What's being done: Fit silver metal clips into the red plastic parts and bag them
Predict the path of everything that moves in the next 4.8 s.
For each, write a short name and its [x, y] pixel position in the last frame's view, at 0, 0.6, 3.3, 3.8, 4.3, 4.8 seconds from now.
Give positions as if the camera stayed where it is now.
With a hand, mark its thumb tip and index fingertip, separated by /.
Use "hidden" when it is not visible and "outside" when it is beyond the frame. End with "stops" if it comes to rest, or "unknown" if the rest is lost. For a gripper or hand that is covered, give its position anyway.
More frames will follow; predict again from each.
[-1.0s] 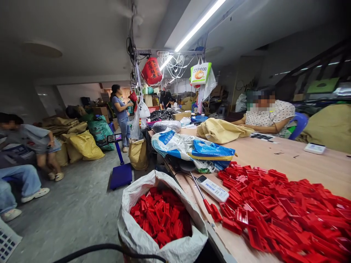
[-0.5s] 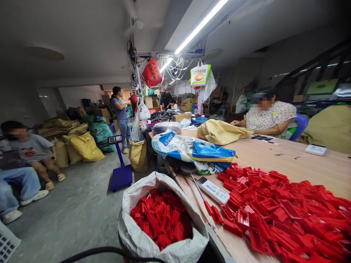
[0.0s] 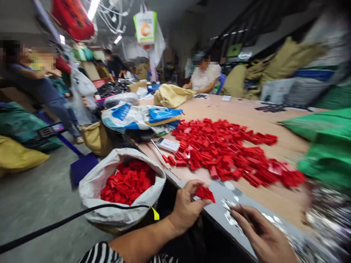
red plastic part: [205, 194] [209, 206] hidden hidden [203, 207] [205, 212]
small yellow-handled screwdriver: hidden [236, 218] hidden hidden [268, 231] [253, 227]
left hand: [216, 202]/[206, 185] [216, 215]/[215, 198] unknown

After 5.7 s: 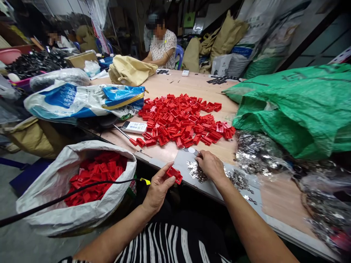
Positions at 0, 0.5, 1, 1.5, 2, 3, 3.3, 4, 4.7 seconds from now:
red plastic part: [174, 175] [176, 174] [177, 176] [181, 183] [184, 180] [180, 173] [180, 174] [178, 174] [181, 177]
small yellow-handled screwdriver: [201, 166] [198, 162] [197, 173] [198, 180] [199, 180] hidden hidden hidden hidden
silver metal clip: hidden [189, 164] [184, 174] hidden hidden [184, 178] [185, 178] [187, 173] hidden
left hand: [175, 177]/[173, 163] [180, 179]/[174, 166] [184, 182]/[179, 170] [185, 188]/[187, 176] [188, 187]/[186, 176] [183, 179]/[186, 170] [183, 179]/[186, 170] [181, 172]/[179, 170] [178, 170]/[180, 172]
right hand: [197, 158]/[198, 157] [189, 162]/[190, 163] [185, 172]/[188, 175] [187, 180]/[188, 178] [188, 184]/[190, 178] [190, 181]/[185, 179] [190, 179]/[186, 181] [193, 179]/[187, 171] [189, 179]/[182, 172]

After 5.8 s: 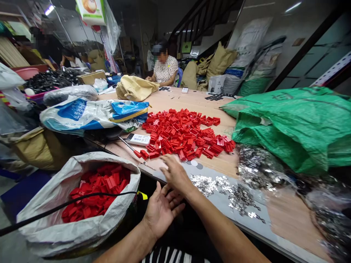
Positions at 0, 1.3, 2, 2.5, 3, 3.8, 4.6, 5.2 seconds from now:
red plastic part: hidden [185, 190] [187, 190] [191, 194] [189, 198] [188, 201] [190, 203] [190, 197]
small yellow-handled screwdriver: hidden [236, 194] [234, 195] [218, 200] [211, 197] [207, 199] [207, 194] [205, 192]
silver metal clip: hidden hidden hidden [202, 195] [196, 190] [194, 193] [194, 194] hidden
left hand: [161, 183]/[173, 183] [185, 188]/[185, 182] [186, 190]/[187, 181] [194, 197]/[190, 183] [187, 190]/[193, 191] [188, 192]/[192, 190] [190, 194]/[191, 191] [188, 189]/[193, 189]
right hand: [162, 168]/[158, 157] [230, 193]/[227, 192] [229, 192]/[228, 193] [206, 195]/[205, 197] [202, 192]/[197, 193] [198, 196]/[192, 197] [197, 193]/[199, 196] [196, 192]/[202, 194]

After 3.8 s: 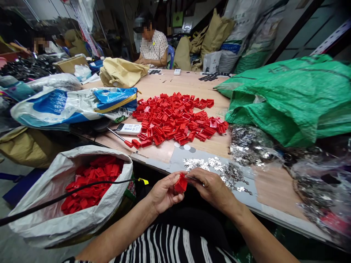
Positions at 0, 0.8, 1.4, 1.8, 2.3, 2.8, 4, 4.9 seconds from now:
red plastic part: [180, 183] [182, 185] [183, 179] [181, 185] [184, 194] [176, 182] [177, 174] [176, 170]
small yellow-handled screwdriver: [197, 180] [199, 175] [197, 174] [197, 182] [200, 193] hidden [191, 178] hidden
left hand: [180, 176]/[184, 173] [181, 177]/[184, 174] [179, 173]/[185, 172] [186, 190]/[188, 180] [186, 201]/[189, 191] [180, 186]/[174, 176] [179, 176]/[178, 164] [180, 176]/[183, 164]
right hand: [189, 179]/[184, 180] [189, 176]/[191, 178] [188, 174]/[194, 176] [186, 181]/[188, 178] [191, 191]/[187, 185] [190, 165]/[188, 165] [184, 180]/[182, 181] [187, 176]/[182, 175]

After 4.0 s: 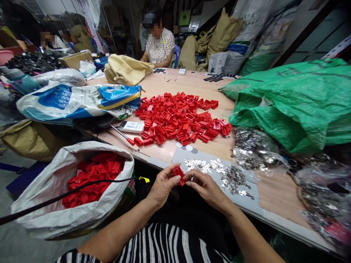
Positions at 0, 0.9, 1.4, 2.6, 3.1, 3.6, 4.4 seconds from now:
left hand: [181, 177]/[180, 164] [181, 176]/[185, 165] [182, 176]/[185, 165] [174, 170]/[177, 171] [171, 170]/[172, 171] [160, 173]/[171, 172] [168, 171]/[176, 174]
right hand: [186, 181]/[183, 182] [188, 177]/[183, 176] [188, 177]/[183, 177] [184, 181]/[177, 171] [179, 177]/[176, 179] [130, 170]/[119, 156] [182, 155]/[179, 148]

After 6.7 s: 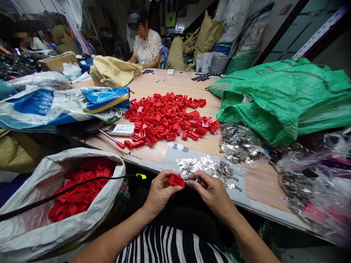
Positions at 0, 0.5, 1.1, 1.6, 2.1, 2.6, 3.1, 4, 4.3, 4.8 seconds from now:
red plastic part: [176, 180] [175, 182] [173, 181] [173, 182] [174, 181] [174, 183] [174, 182] [173, 183] [173, 183] [175, 188]
small yellow-handled screwdriver: [200, 181] [190, 184] [191, 185] [193, 182] [191, 183] stops
silver metal clip: [186, 180] [181, 180] [178, 180] [180, 181] [179, 180] [179, 180] [180, 180] hidden hidden hidden
right hand: [190, 180]/[189, 181] [187, 183]/[180, 183] [182, 183]/[178, 185] [182, 180]/[184, 183] [181, 180]/[182, 184] [181, 179]/[184, 185] [181, 179]/[184, 184] [181, 182]/[185, 185] [179, 182]/[184, 184] [180, 184]/[185, 183]

